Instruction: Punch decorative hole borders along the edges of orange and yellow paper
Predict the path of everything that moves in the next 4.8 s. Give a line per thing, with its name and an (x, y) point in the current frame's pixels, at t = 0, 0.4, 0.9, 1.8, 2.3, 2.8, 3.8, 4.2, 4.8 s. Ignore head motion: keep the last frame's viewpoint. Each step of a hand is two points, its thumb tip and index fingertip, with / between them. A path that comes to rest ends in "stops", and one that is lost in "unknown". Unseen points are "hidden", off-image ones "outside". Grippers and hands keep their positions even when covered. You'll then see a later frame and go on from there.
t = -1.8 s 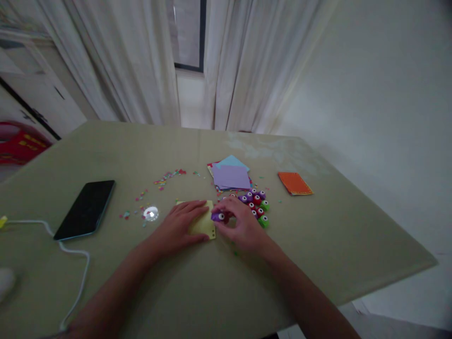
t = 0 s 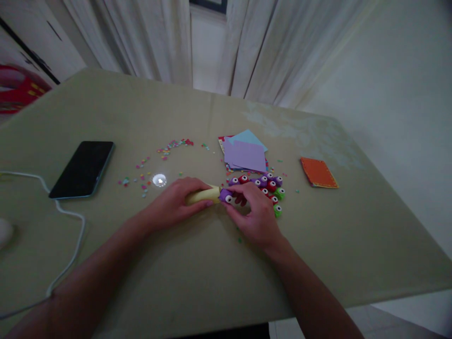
purple craft punch: (226, 196) (225, 197) (223, 200) (219, 203) (219, 203) (218, 204) (217, 205) (218, 203) (227, 205)
left hand: (213, 202)/(212, 194) (212, 199)/(212, 193) (211, 198)/(211, 190) (214, 216)/(215, 187) (214, 216)/(216, 188) (214, 214)/(216, 188) stops
right hand: (227, 202)/(226, 191) (233, 204)/(223, 193) (228, 203)/(221, 194) (223, 207)/(219, 199) (222, 208)/(218, 197) (222, 198)/(222, 194) (219, 201)/(235, 205) (231, 203)/(231, 202) (226, 196)/(229, 195)

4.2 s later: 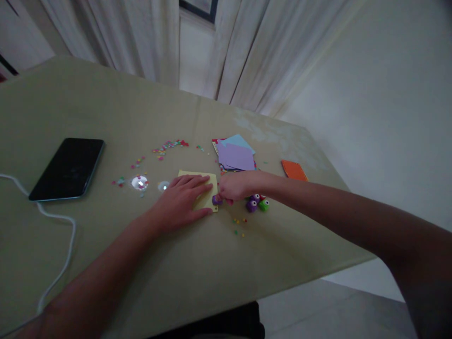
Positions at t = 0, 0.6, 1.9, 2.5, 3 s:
yellow paper sheet: (198, 191) (199, 191) (208, 241) stops
left hand: (211, 209)/(214, 187) (210, 209)/(213, 187) (238, 206)/(240, 178) (239, 205)/(241, 176) (241, 207)/(246, 174)
right hand: (227, 200)/(228, 199) (223, 194)/(225, 193) (243, 195)/(250, 173) (236, 195)/(243, 175) (234, 192)/(238, 172)

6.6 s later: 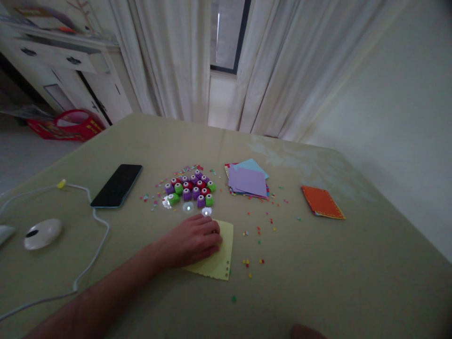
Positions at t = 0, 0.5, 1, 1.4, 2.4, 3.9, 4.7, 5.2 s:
yellow paper sheet: (210, 250) (211, 243) (207, 245) (207, 245) (207, 245) (209, 241) stops
green craft punch: (209, 200) (209, 200) (208, 206) (208, 211) (222, 226) (234, 219) (235, 220) (230, 230)
left hand: (218, 244)/(218, 245) (219, 239)/(223, 233) (199, 212)/(217, 205) (207, 214)/(210, 209) (220, 236)/(225, 215) (212, 217)/(207, 219) (212, 217)/(208, 218) (212, 216)/(208, 211)

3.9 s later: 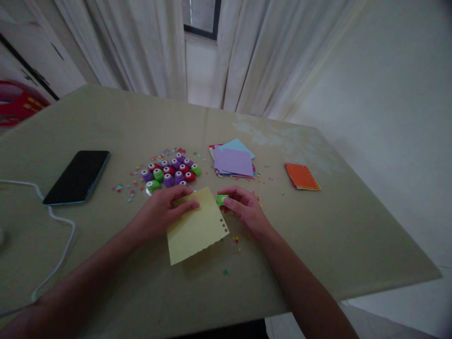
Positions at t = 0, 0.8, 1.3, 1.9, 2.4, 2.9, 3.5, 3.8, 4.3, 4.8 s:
yellow paper sheet: (196, 226) (196, 227) (195, 224) (192, 220) (194, 216) (194, 216) (194, 216) stops
green craft punch: (222, 201) (223, 201) (218, 212) (212, 213) (211, 217) stops
left hand: (198, 201)/(194, 204) (199, 201)/(194, 203) (198, 200)/(194, 195) (201, 206)/(203, 193) (200, 227)/(206, 203) stops
right hand: (223, 200)/(220, 195) (221, 202)/(218, 196) (215, 215)/(213, 201) (211, 212)/(216, 210) (212, 215)/(210, 213) (213, 215)/(212, 213) (212, 215)/(212, 213) (209, 216)/(214, 212) (209, 217)/(228, 217) (211, 216)/(228, 217)

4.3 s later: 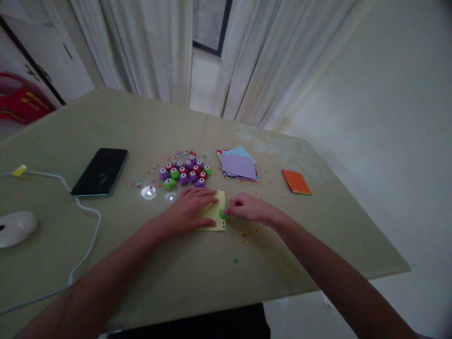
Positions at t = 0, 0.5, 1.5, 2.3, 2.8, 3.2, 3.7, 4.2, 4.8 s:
green craft punch: (224, 214) (223, 214) (248, 200) (258, 194) stops
purple craft punch: (200, 183) (200, 183) (200, 183) (214, 184) (233, 185) (249, 185) (232, 195) stops
left hand: (213, 223)/(217, 202) (213, 222)/(218, 202) (213, 221)/(217, 201) (209, 227)/(214, 203) (211, 213)/(212, 191) stops
right hand: (221, 212)/(237, 213) (221, 212)/(237, 213) (249, 199)/(259, 197) (218, 186)/(211, 185) (242, 186)/(236, 181) (239, 190)/(234, 184) (231, 197)/(224, 191) (227, 201)/(225, 195) (227, 201)/(225, 195)

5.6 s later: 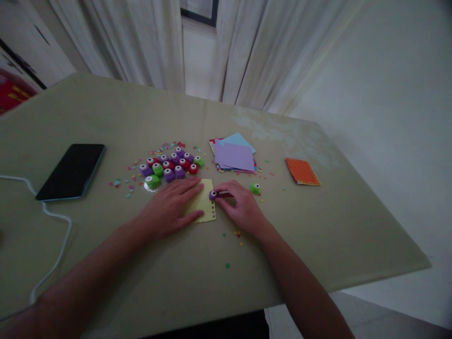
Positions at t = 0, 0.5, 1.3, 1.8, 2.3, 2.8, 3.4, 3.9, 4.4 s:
purple craft punch: (213, 195) (213, 197) (213, 198) (211, 199) (213, 199) (212, 200) (211, 199) (229, 192) (246, 185)
right hand: (216, 198)/(212, 193) (219, 200)/(211, 195) (215, 200)/(212, 194) (214, 202)/(212, 194) (212, 196)/(222, 197) (206, 200)/(225, 197) (207, 199)/(221, 199) (214, 173)/(211, 170) (208, 178)/(200, 171)

